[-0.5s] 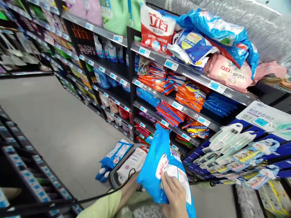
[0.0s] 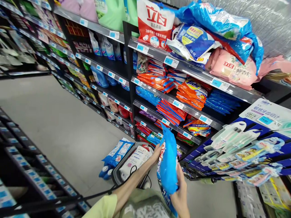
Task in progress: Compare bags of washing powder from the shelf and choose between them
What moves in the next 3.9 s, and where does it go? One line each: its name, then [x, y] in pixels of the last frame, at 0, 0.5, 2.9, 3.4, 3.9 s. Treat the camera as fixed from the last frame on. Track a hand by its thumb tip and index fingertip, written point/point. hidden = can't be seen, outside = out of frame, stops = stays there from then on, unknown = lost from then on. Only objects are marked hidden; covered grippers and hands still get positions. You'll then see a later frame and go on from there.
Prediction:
blue and green washing powder bag: [168, 167] [150, 175] [155, 134] [155, 134] [157, 134]
right hand: [169, 180]/[176, 164] [165, 165]/[163, 165] unknown

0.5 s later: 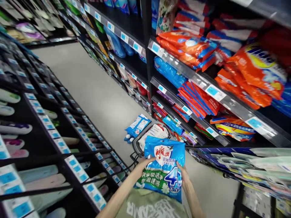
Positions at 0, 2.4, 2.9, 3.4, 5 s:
blue and green washing powder bag: [163, 168] [170, 119] stops
red, white and blue Liby washing powder bag: [154, 134] [154, 134] [154, 134] [154, 134] [159, 141]
left hand: [160, 156]/[158, 153] [170, 115]/[170, 115] [166, 111]/[166, 113] [168, 113]/[168, 117] [159, 147]/[157, 145]

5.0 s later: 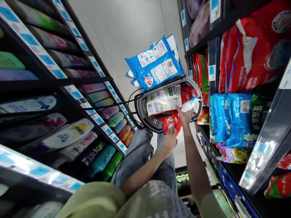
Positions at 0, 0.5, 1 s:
red, white and blue Liby washing powder bag: [179, 117] [178, 117] [184, 127]
left hand: [175, 139]/[175, 130] [171, 137]/[172, 123] [165, 156]/[176, 147]
right hand: [178, 107]/[192, 108] [183, 110]/[194, 112] [196, 133]/[203, 127]

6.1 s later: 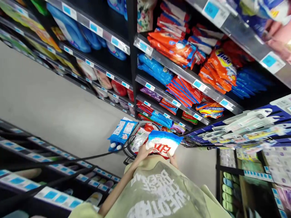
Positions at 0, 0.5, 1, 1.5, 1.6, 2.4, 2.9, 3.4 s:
red, white and blue Liby washing powder bag: [163, 144] [158, 130] [156, 120] [163, 108] [166, 111] [173, 111] [173, 116] [168, 118]
left hand: [153, 148]/[152, 146] [140, 135]/[140, 130] [105, 135]/[115, 124] [133, 133]/[141, 126] [131, 133]/[140, 125] [129, 122]/[140, 116] [127, 126]/[139, 120] [122, 124]/[132, 122]
right hand: [168, 151]/[169, 149] [179, 140]/[177, 132] [178, 128]/[173, 122] [183, 118]/[182, 110] [185, 119]/[186, 110] [202, 118]/[196, 111] [203, 125]/[196, 116] [200, 121]/[199, 117]

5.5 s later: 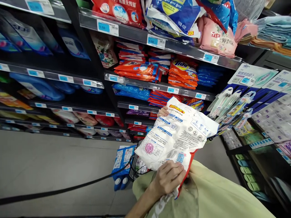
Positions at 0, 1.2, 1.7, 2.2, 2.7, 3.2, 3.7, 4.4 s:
red, white and blue Liby washing powder bag: [175, 138] [177, 145] [173, 147] [151, 154] [151, 149] [153, 151] [152, 152] [149, 153]
left hand: [182, 174]/[186, 172] [153, 147]/[147, 128] [159, 158]/[160, 148] [147, 164]/[143, 155] [143, 163]/[139, 161] [132, 152]/[137, 149] [135, 154]/[135, 150] [138, 167]/[135, 163]

